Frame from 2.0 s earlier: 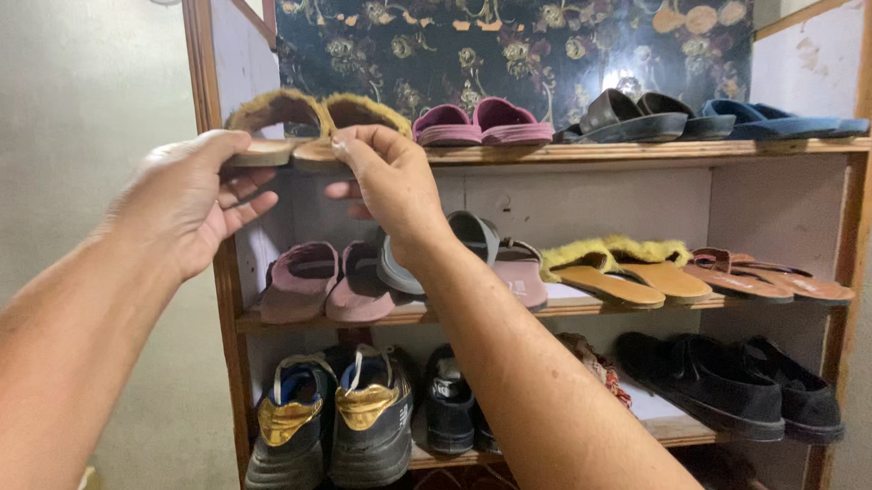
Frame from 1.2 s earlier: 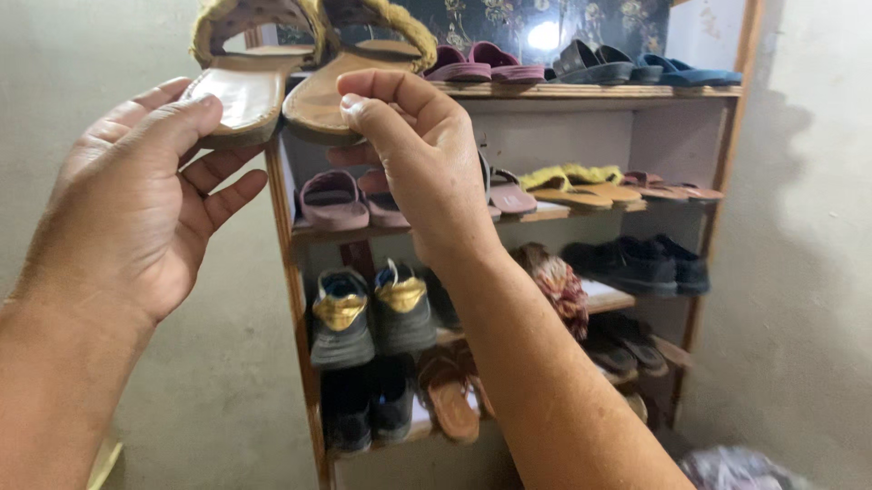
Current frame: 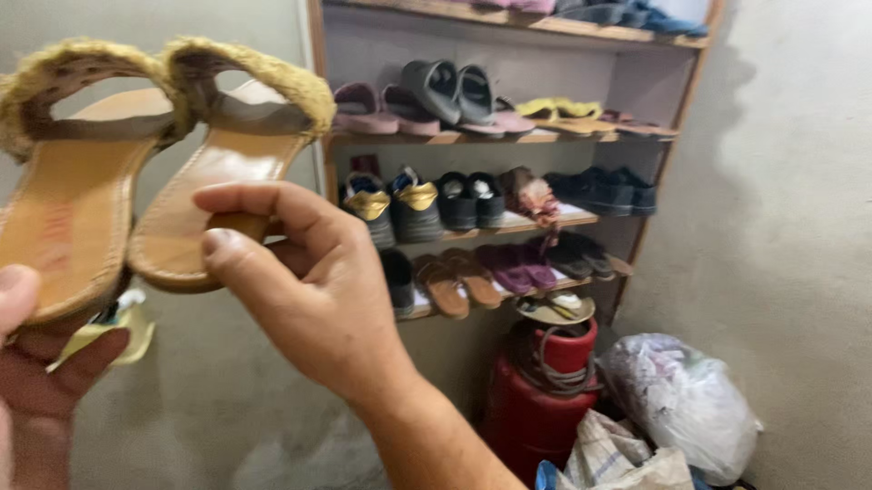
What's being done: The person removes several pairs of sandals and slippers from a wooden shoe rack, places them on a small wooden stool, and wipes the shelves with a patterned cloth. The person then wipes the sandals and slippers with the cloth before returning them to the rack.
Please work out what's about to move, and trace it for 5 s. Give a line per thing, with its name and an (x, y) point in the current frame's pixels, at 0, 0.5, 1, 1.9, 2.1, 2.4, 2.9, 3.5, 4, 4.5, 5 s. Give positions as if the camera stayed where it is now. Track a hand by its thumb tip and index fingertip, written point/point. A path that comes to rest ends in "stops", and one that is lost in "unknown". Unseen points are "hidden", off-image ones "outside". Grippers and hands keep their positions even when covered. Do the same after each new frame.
yellow fuzzy-strap sandal: (75, 184) (83, 235) (84, 307) (59, 436) (68, 452) (91, 477) outside outside outside outside outside
yellow fuzzy-strap sandal: (229, 157) (212, 218) (180, 291) (117, 412) (116, 428) (116, 453) (112, 482) outside outside outside outside
left hand: (26, 283)/(60, 245) (21, 336)/(13, 276) (42, 404)/(21, 349) outside/(32, 476) outside/(39, 489) outside outside outside outside outside outside
right hand: (217, 240)/(205, 213) (207, 290)/(197, 256) (195, 353)/(198, 311) (163, 455)/(220, 371) (165, 473)/(200, 405) outside/(188, 460) outside outside outside outside outside

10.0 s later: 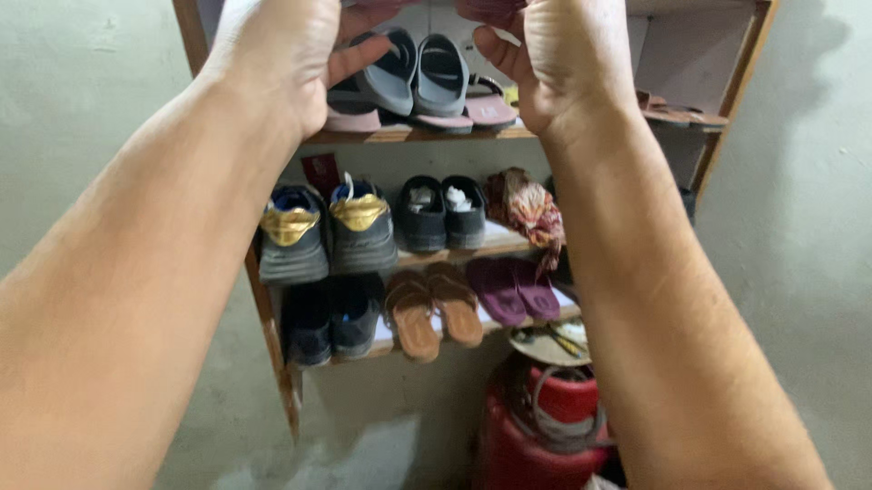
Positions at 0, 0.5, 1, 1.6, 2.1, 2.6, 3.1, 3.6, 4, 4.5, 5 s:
pink rubber slipper: (375, 4) outside hidden hidden hidden hidden outside outside outside outside outside
pink rubber slipper: (488, 8) outside hidden hidden hidden hidden hidden outside outside outside outside
right hand: outside (120, 285)/(250, 41) outside outside outside outside outside outside outside outside outside

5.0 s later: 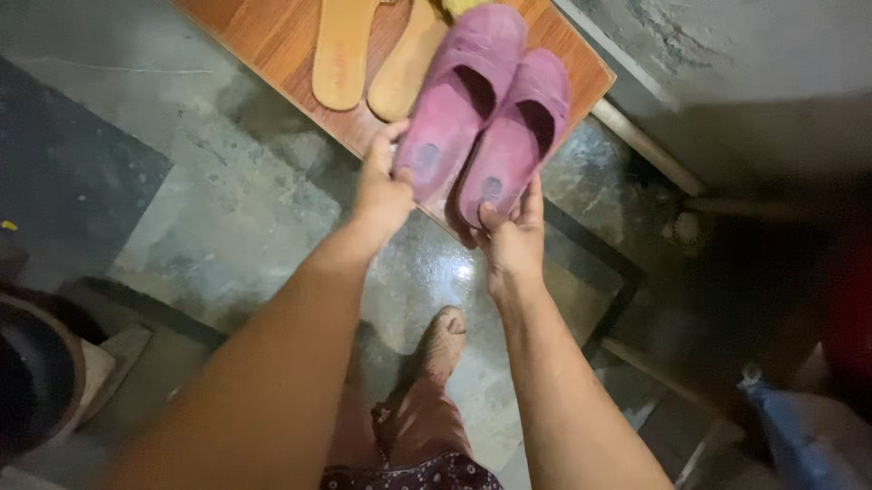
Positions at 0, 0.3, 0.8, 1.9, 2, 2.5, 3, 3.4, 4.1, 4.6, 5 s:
pink rubber slipper: (459, 98) (442, 90) hidden hidden hidden hidden hidden hidden hidden hidden hidden
pink rubber slipper: (516, 136) (497, 124) hidden hidden hidden hidden hidden hidden hidden hidden hidden
left hand: (410, 173)/(408, 122) (413, 167)/(392, 116) (439, 187)/(410, 109) unknown
right hand: (484, 206)/(531, 163) (467, 193)/(489, 155) (522, 204)/(556, 154) unknown

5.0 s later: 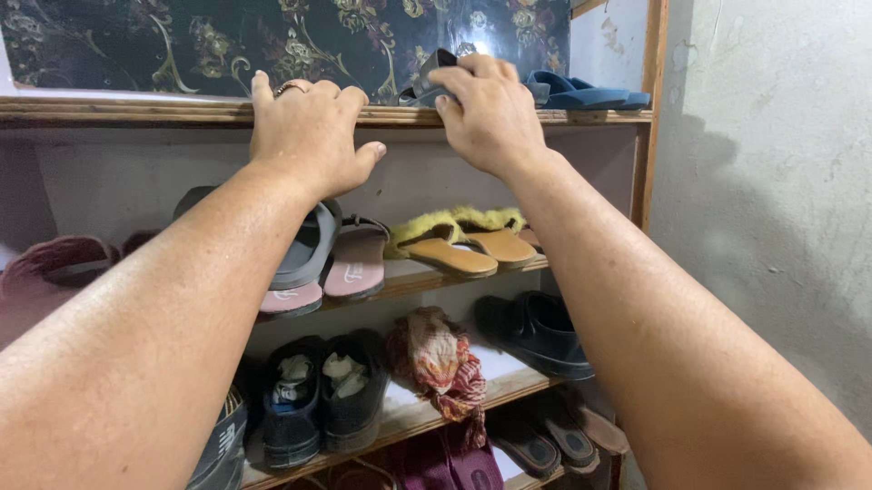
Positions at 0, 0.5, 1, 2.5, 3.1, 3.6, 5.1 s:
dark gray strapped slipper: (426, 79) (426, 79) (426, 79) (420, 68) (333, 71) hidden hidden
dark gray strapped slipper: (537, 91) (490, 85) (498, 97) (472, 65) (439, 63) hidden hidden
left hand: (378, 153)/(354, 102) (430, 166)/(411, 100) (430, 178)/(425, 93) (424, 106)/(409, 79) (364, 103)/(340, 93) unknown
right hand: (444, 99)/(437, 71) (465, 107)/(480, 81) (491, 125)/(479, 80) (491, 69)/(492, 84) (452, 92)/(459, 83) outside unknown

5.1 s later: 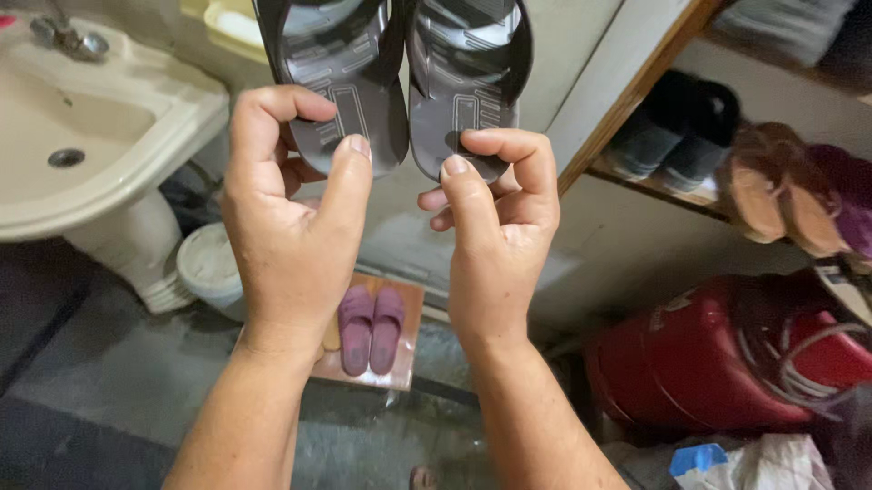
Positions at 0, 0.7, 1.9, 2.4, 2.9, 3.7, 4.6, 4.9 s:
dark gray strapped slipper: (334, 68) (334, 182) (352, 281) (352, 296) (346, 293) (346, 293) hidden hidden
dark gray strapped slipper: (466, 75) (408, 174) (388, 277) (384, 291) (376, 286) (376, 286) hidden hidden
left hand: (354, 147)/(327, 128) (356, 238)/(338, 222) (362, 319)/(351, 315) (357, 330)/(346, 324) (354, 337)/(347, 325) (342, 258)/(318, 234) (566, 182)/(554, 114) outside
right hand: (453, 166)/(471, 144) (406, 233)/(415, 217) (390, 318)/(394, 308) (383, 325)/(389, 319) (377, 333)/(379, 317) (359, 254)/(359, 225) (587, 203)/(645, 140) outside

